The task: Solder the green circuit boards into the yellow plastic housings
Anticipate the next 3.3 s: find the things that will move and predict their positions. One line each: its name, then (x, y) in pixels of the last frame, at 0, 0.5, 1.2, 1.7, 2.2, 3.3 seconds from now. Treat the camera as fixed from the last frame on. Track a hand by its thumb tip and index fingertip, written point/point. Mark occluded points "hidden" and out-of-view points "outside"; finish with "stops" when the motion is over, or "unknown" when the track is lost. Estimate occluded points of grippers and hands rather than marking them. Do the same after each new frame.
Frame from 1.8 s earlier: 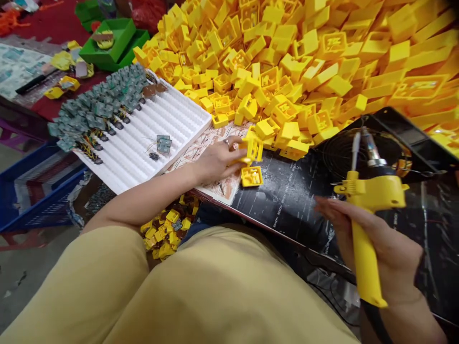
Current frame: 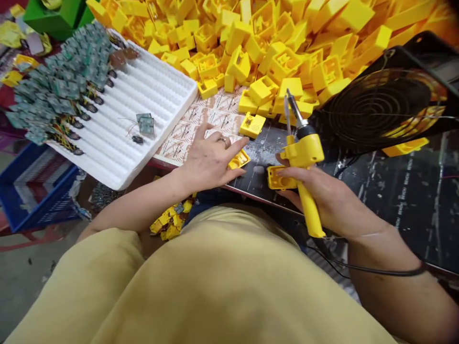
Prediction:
yellow soldering gun: (303, 161) (318, 162) (281, 156) (313, 153) (308, 147) (310, 152)
yellow plastic housing: (280, 178) (282, 180) (272, 180) (293, 177) stops
yellow plastic housing: (239, 160) (255, 173) (254, 170) (266, 172) stops
yellow plastic housing: (210, 111) (210, 111) (232, 161) (243, 165) stops
left hand: (249, 174)/(248, 142) (254, 180)/(271, 157) (238, 174)/(237, 144) (193, 140)/(192, 118) (160, 96)/(163, 87) (219, 159)/(217, 159)
right hand: (280, 186)/(276, 172) (281, 191)/(285, 173) (254, 187)/(257, 168) (273, 179)/(284, 158) (259, 183)/(276, 149) (266, 184)/(276, 163)

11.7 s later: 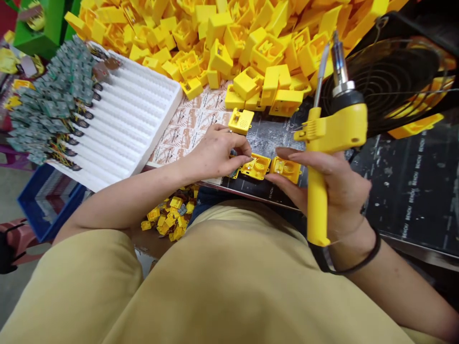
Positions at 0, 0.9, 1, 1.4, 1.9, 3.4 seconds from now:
yellow soldering gun: (330, 139) (291, 142) (302, 139) (302, 168) (302, 199) hidden
right hand: (263, 174)/(276, 159) (263, 164)/(261, 161) (270, 166)/(269, 161) unknown

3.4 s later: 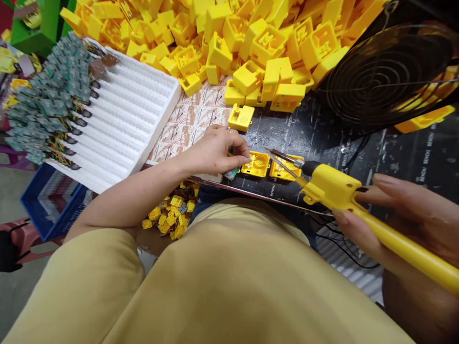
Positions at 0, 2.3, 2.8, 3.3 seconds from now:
yellow plastic housing: (286, 168) hidden (273, 167) (273, 167)
yellow plastic housing: (232, 172) (220, 169) stops
green circuit board with wires: (232, 173) (220, 170) stops
green circuit board with wires: hidden hidden (107, 76) (220, 112)
left hand: (245, 160)/(243, 163) (117, 66)/(110, 55) (111, 87)/(109, 79) (206, 112)/(217, 111)

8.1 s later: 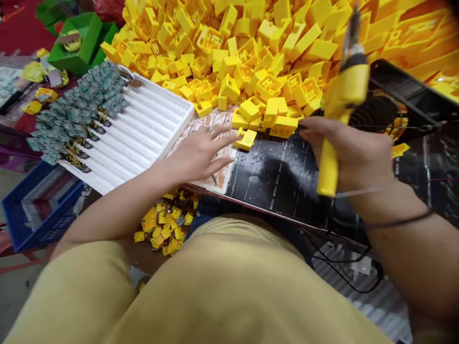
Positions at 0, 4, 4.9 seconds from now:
yellow soldering gun: (343, 103) hidden (309, 166)
yellow plastic housing: hidden (274, 169) (273, 191)

